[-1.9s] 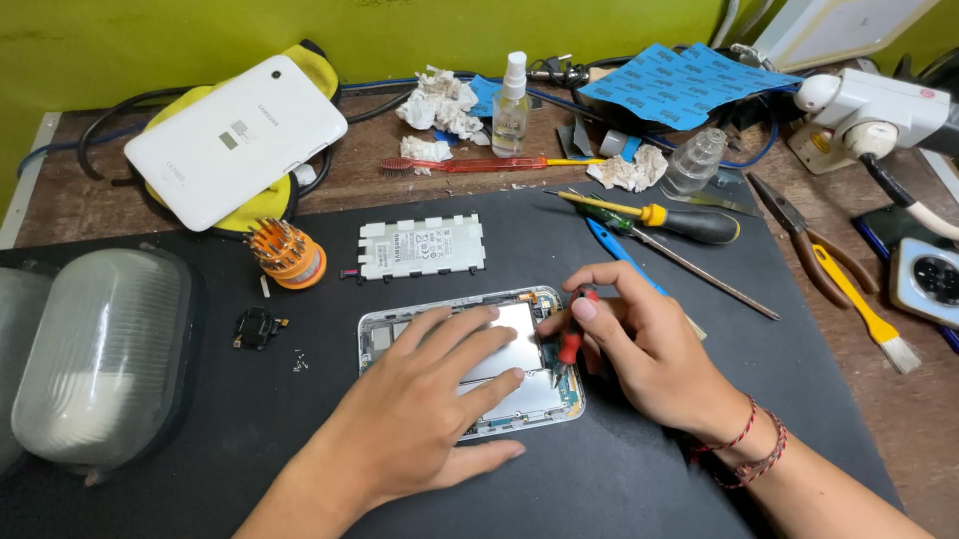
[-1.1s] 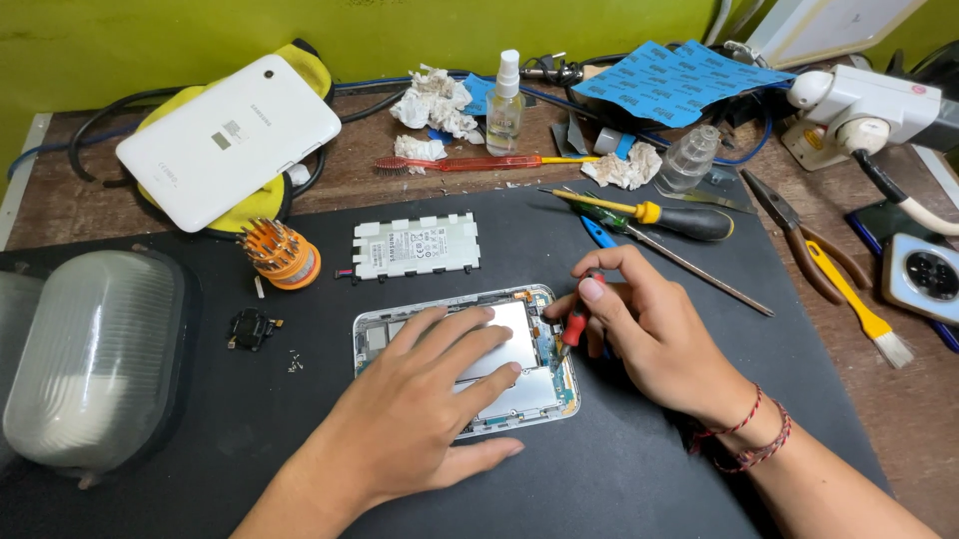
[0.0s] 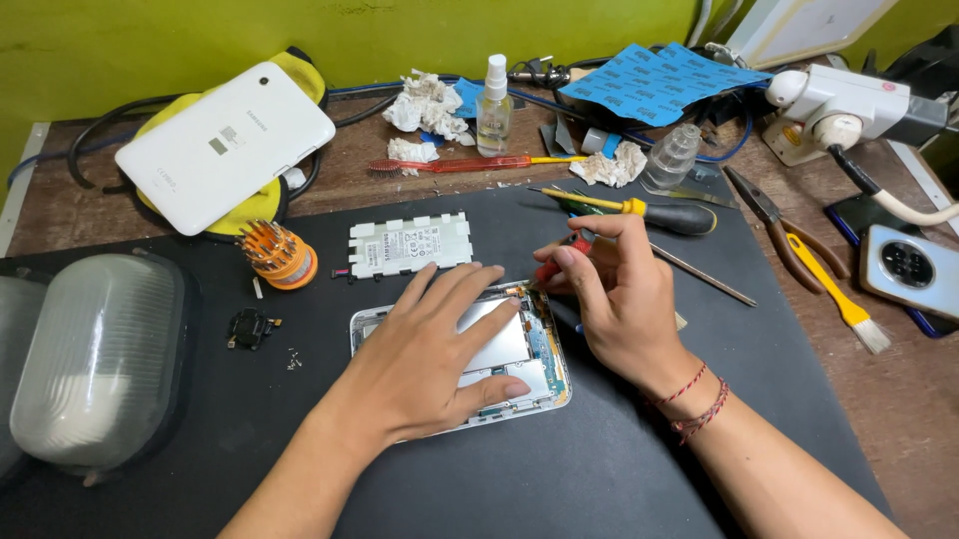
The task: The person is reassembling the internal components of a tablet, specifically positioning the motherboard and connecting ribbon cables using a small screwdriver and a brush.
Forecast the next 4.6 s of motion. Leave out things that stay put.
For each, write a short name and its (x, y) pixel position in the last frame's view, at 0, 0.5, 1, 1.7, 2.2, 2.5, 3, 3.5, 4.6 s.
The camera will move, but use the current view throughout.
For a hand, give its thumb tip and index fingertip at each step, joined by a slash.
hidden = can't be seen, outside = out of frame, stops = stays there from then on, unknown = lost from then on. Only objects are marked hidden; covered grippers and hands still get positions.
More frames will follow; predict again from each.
small red screwdriver: (553, 266) (552, 268) (550, 267) (545, 272) (532, 279) stops
right hand: (566, 252)/(575, 234) (558, 258)/(571, 235) (550, 264)/(571, 236) (523, 283)/(550, 255) (539, 273)/(536, 254) (535, 269)/(549, 252) (544, 263)/(530, 253) (562, 262)/(541, 240) (553, 265)/(539, 240)

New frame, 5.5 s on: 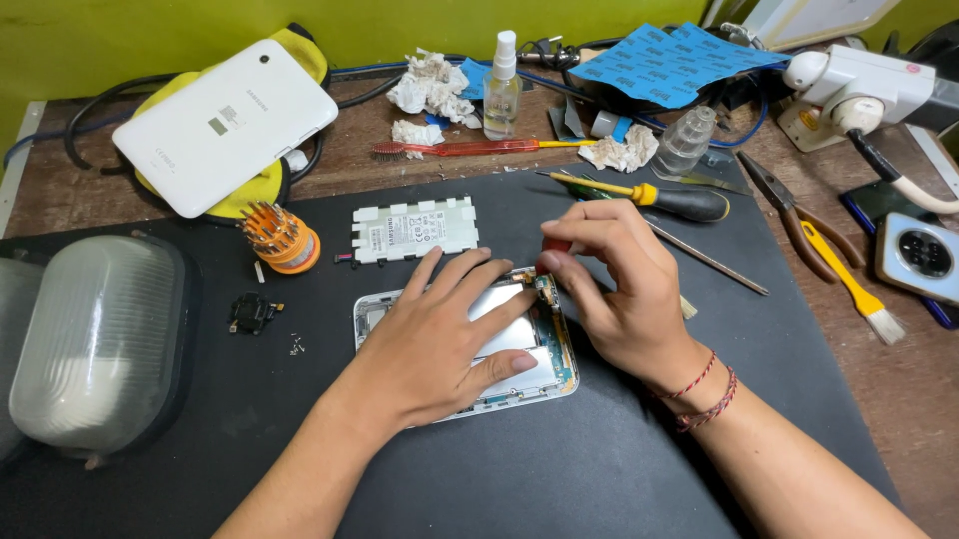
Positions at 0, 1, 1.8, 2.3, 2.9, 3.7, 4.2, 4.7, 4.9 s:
right hand: (551, 250)/(550, 229) (561, 245)/(557, 225) (569, 240)/(562, 223) (571, 239)/(564, 222) (573, 240)/(563, 219) (573, 239)/(564, 218) (560, 247)/(563, 219) (552, 256)/(558, 236) (579, 240)/(561, 211)

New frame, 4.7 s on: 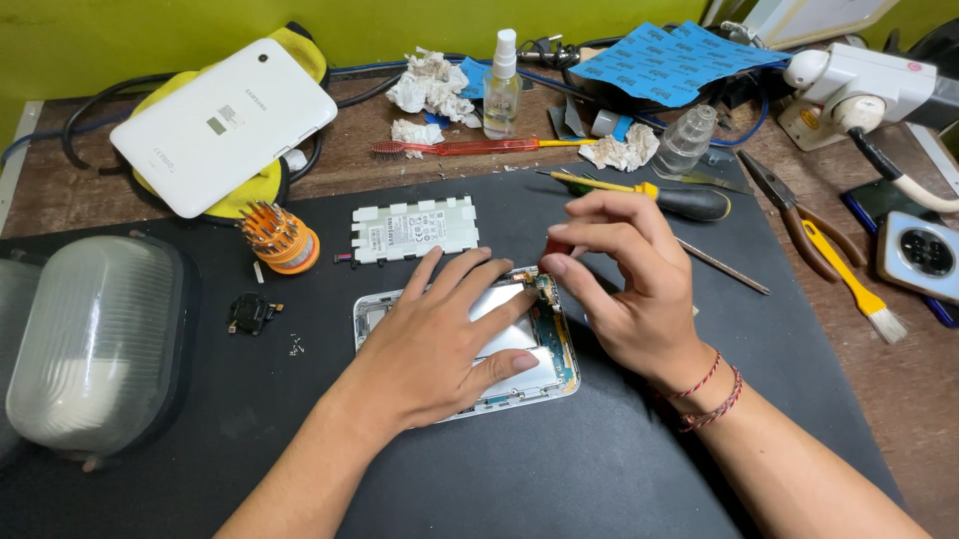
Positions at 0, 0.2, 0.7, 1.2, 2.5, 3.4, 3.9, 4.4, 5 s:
small red screwdriver: (551, 252) (553, 249) (550, 253) (550, 249) (552, 247) (552, 247) (551, 248) (551, 247) (570, 228)
right hand: (553, 255)/(559, 235) (580, 239)/(562, 210) (554, 256)/(559, 225) (570, 243)/(555, 218) (574, 240)/(559, 212) (575, 242)/(560, 213) (571, 240)/(561, 214) (572, 238)/(558, 213) (595, 220)/(584, 190)

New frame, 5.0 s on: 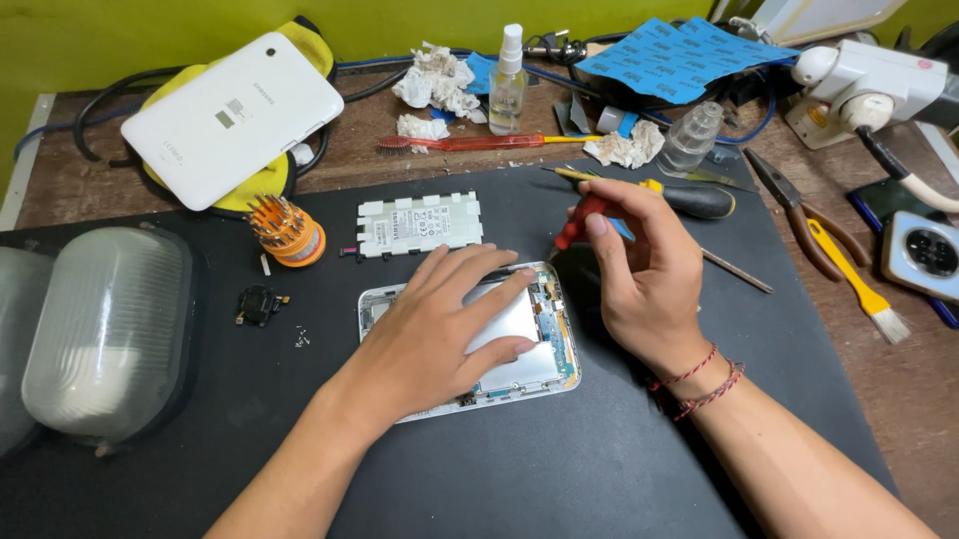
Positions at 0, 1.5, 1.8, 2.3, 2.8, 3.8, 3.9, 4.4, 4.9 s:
small red screwdriver: (574, 225) (605, 218) (605, 218) (607, 218) (596, 221) (594, 222) (599, 221) (585, 228) (591, 257)
left hand: (528, 345)/(531, 276) (515, 267)/(538, 275) (527, 270)/(542, 270) (519, 263)/(536, 263) (317, 320)/(317, 320) (372, 343)/(350, 312) (422, 378)/(386, 267) (437, 364)/(405, 279) (420, 355)/(410, 296)
right hand: (599, 217)/(589, 187) (624, 208)/(627, 173) (626, 208)/(629, 173) (624, 208)/(629, 174) (620, 211)/(626, 180) (620, 207)/(624, 181) (623, 208)/(630, 181) (593, 241)/(594, 216) (588, 257)/(568, 244)

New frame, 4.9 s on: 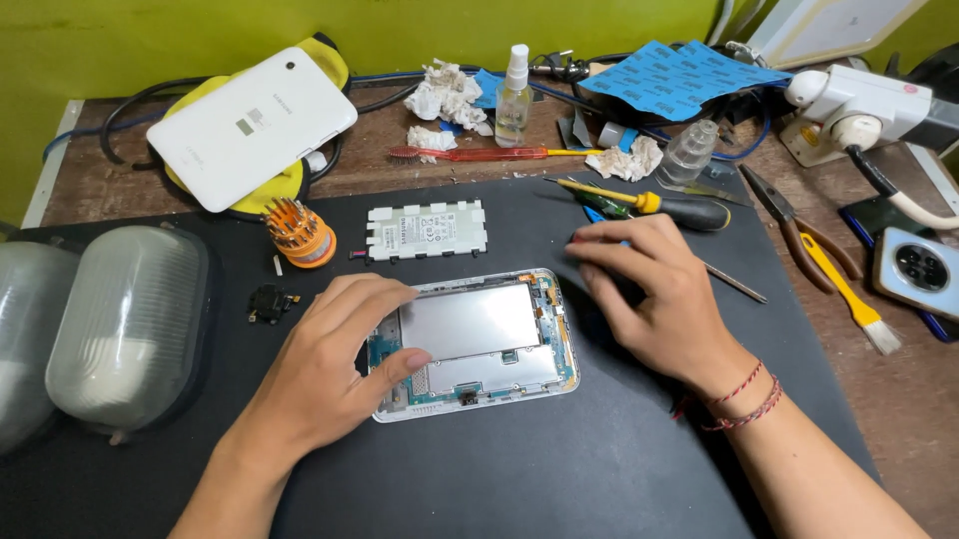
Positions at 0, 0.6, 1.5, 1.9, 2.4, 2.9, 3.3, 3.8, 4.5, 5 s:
small red screwdriver: (587, 265) (573, 230) stops
left hand: (423, 354)/(415, 299) (429, 366)/(419, 304) (434, 371)/(423, 311) (449, 427)/(441, 329) (444, 419)/(430, 366) (446, 417)/(426, 369) (447, 416)/(431, 368) (448, 414)/(436, 368) stops
right hand: (585, 266)/(567, 253) (586, 324)/(547, 345) (579, 313)/(535, 294) (552, 306)/(535, 264) (542, 305)/(532, 276) (559, 278)/(548, 280) (561, 279)/(551, 284) (560, 283)/(550, 289) (557, 278)/(558, 290) (543, 286)/(554, 296)

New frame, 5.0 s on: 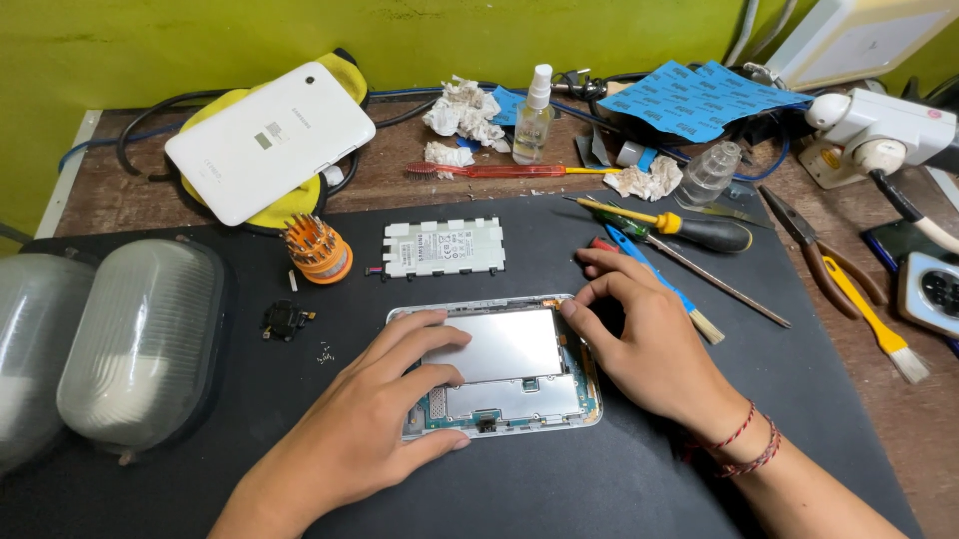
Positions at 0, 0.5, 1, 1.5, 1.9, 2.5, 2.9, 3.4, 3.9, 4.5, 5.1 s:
left hand: (468, 439)/(457, 395) (451, 453)/(438, 369) (438, 454)/(425, 370) (408, 372)/(399, 324) (372, 345)/(377, 317) (410, 406)/(403, 366) (407, 402)/(396, 357) (415, 408)/(394, 366) (417, 408)/(392, 363) (415, 409)/(383, 362) (413, 410)/(383, 362)
right hand: (566, 307)/(575, 316) (546, 363)/(547, 305) (528, 425)/(521, 383) (530, 427)/(520, 380) (586, 389)/(551, 358) (571, 391)/(554, 359) (564, 397)/(557, 358) (560, 396)/(553, 357) (560, 396)/(554, 358) (559, 395)/(553, 357) (565, 383)/(557, 350)

